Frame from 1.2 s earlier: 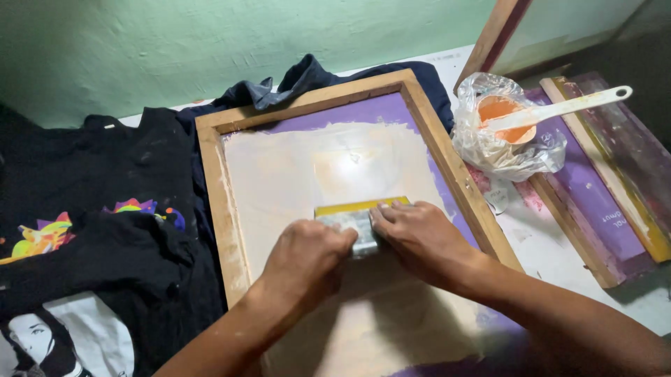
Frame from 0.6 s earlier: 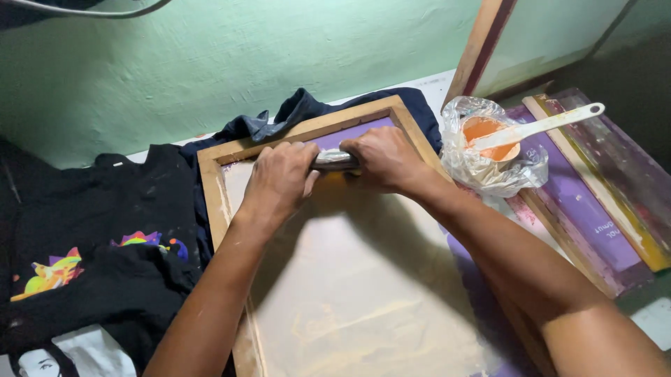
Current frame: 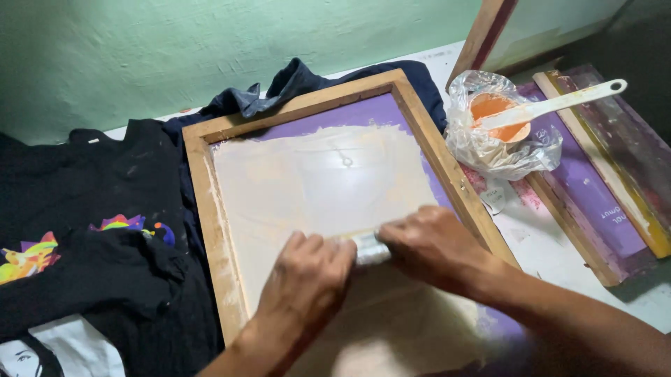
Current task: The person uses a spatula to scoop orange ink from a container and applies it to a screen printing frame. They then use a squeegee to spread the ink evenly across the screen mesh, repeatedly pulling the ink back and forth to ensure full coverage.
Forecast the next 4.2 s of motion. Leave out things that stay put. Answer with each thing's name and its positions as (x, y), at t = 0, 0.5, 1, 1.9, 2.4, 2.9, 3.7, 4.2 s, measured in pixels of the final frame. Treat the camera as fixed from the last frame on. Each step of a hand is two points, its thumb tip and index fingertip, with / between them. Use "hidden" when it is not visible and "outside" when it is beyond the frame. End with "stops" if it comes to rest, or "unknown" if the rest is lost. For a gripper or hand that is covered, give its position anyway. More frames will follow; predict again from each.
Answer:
squeegee with metal handle and yellow blade: (368, 248) (367, 185) (390, 243) (310, 159) (355, 320) (256, 177) (249, 179) (295, 306)
left hand: (342, 256)/(343, 263) (340, 190)/(341, 192) (369, 250)/(371, 255) (296, 177)/(298, 158) (347, 327)/(347, 318) (247, 202)/(250, 175) (237, 210)/(238, 180) (279, 347)/(279, 309)
right hand: (389, 243)/(391, 244) (368, 193)/(392, 186) (411, 237)/(408, 237) (327, 164)/(332, 154) (382, 311)/(374, 300) (279, 178)/(279, 168) (267, 176)/(282, 172) (318, 294)/(311, 284)

